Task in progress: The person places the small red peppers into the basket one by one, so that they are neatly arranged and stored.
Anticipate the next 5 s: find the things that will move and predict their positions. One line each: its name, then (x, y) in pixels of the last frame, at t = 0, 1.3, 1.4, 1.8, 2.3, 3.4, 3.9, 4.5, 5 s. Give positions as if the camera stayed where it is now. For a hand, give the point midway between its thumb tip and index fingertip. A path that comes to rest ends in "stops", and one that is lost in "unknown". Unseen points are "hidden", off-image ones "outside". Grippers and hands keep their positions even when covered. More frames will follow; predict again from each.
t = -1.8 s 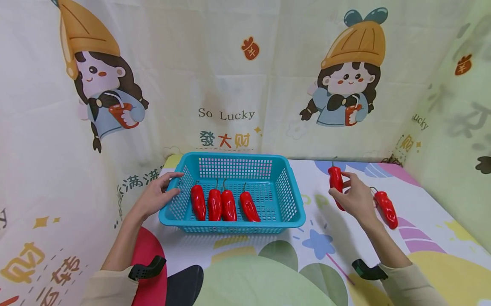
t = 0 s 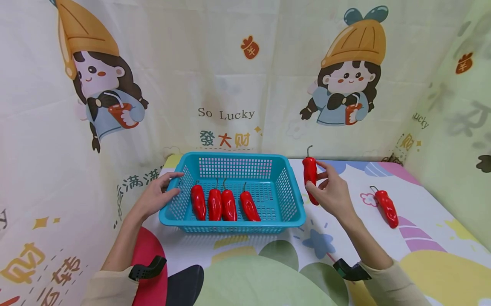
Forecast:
small red pepper: (311, 178) (281, 182) (277, 184) (272, 188) (266, 196) (260, 204) stops
right hand: (314, 174) (282, 178) (279, 180) (273, 184) (265, 192) (260, 204) (258, 205) (265, 193) (285, 187)

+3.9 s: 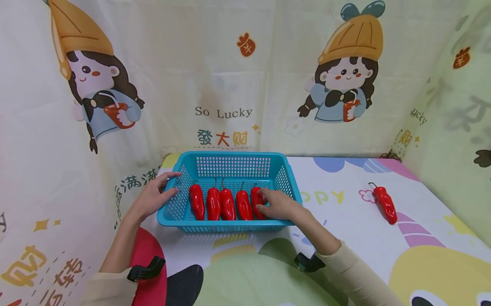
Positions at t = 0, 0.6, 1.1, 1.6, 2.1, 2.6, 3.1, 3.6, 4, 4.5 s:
right hand: (257, 203) (263, 192) (283, 185) (298, 184) (305, 186) (315, 186) (324, 186) (335, 187) (343, 188) (353, 189)

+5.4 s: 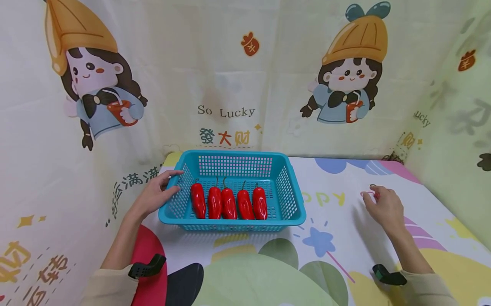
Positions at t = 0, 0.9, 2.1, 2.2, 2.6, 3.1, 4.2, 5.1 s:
small red pepper: (381, 200) (386, 202) (387, 203) (387, 202) (387, 202) (383, 198) (370, 187) (359, 182)
right hand: (370, 193) (384, 199) (388, 204) (388, 204) (387, 204) (382, 198) (371, 188) (357, 183)

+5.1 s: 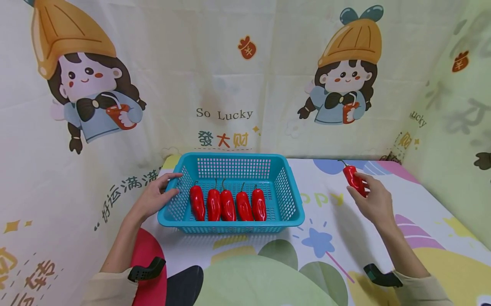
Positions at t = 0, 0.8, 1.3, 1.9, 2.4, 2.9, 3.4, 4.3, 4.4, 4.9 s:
small red pepper: (355, 182) (340, 177) (332, 174) (320, 177) (311, 178) (297, 179) (284, 184) (276, 189) (274, 191) (271, 205)
right hand: (355, 183) (341, 178) (332, 176) (321, 177) (311, 179) (297, 181) (282, 185) (272, 190) stops

